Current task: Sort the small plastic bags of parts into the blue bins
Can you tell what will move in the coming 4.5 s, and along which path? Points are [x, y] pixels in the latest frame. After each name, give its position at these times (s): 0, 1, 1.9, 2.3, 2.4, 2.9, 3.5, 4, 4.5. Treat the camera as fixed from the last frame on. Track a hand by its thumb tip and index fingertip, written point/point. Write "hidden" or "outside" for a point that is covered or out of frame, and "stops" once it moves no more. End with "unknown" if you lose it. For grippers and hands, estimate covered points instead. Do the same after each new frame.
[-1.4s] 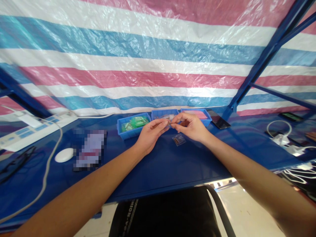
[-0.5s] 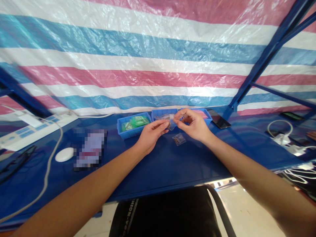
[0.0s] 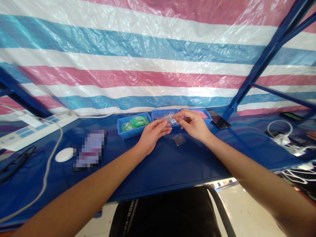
small clear bag of parts: [173, 121] [170, 120] [170, 123] [172, 125] [172, 125] [171, 129] [171, 119] hidden hidden
small clear bag of parts: [179, 140] [171, 128] [170, 125] [172, 127] [172, 127] [171, 129] [171, 120] hidden hidden
blue plastic bin: [204, 118] [204, 118] [204, 118] [204, 118] [204, 118] [204, 118] [204, 118] [204, 118] [194, 117]
left hand: [169, 123]/[168, 122] [171, 127]/[171, 122] [169, 131]/[165, 124] [170, 130]/[166, 125] [171, 130]/[166, 124] [173, 134]/[168, 126] [168, 125]/[165, 121] [173, 135]/[175, 134] [172, 136]/[175, 134]
right hand: [176, 119]/[173, 118] [173, 125]/[171, 117] [171, 130]/[168, 120] [171, 132]/[168, 121] [171, 132]/[169, 122] [172, 134]/[171, 125] [176, 117]/[177, 115] [168, 124]/[163, 116] [195, 125]/[196, 104]

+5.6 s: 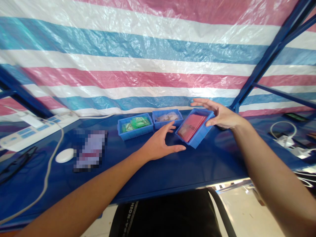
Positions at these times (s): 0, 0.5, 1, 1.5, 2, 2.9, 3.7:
blue plastic bin: [196, 128] [192, 124] [186, 126] [186, 127] [186, 128] [182, 129] [182, 129]
stack of red parts bags: [191, 127] [187, 124] [179, 128] [177, 129] [178, 131] [177, 138] [177, 138]
left hand: [183, 151]/[177, 121] [181, 141]/[184, 133] [175, 137]/[177, 132] [172, 135]/[175, 118] [172, 136]/[180, 119] [173, 141]/[182, 128] [174, 141]/[182, 126]
right hand: [205, 127]/[195, 101] [199, 123]/[193, 96] [188, 126]/[182, 103] [187, 129]/[181, 104] [187, 131]/[180, 104] [182, 135]/[175, 103] [182, 137]/[174, 104]

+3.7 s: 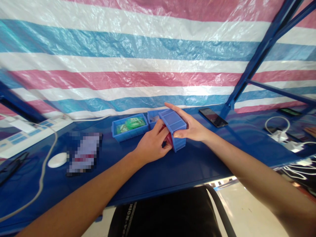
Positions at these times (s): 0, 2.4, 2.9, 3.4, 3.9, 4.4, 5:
blue plastic bin: [174, 129] hidden [194, 111] [194, 113] [193, 116] stops
stack of red parts bags: [169, 138] [169, 132] [169, 133] [169, 135] [166, 133] [165, 132] [177, 132]
left hand: [169, 142]/[176, 126] [172, 133]/[165, 128] [171, 135]/[164, 131] [171, 136]/[164, 132] [170, 131]/[164, 126] [165, 126]/[166, 123] [165, 124]/[168, 124]

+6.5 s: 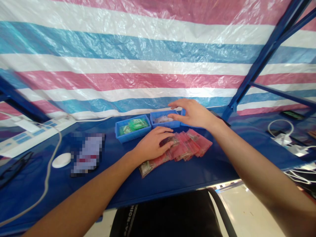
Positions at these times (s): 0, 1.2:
left hand: [173, 143]/[177, 136] [167, 134]/[170, 136]
right hand: [170, 118]/[167, 109] [178, 122]/[177, 118]

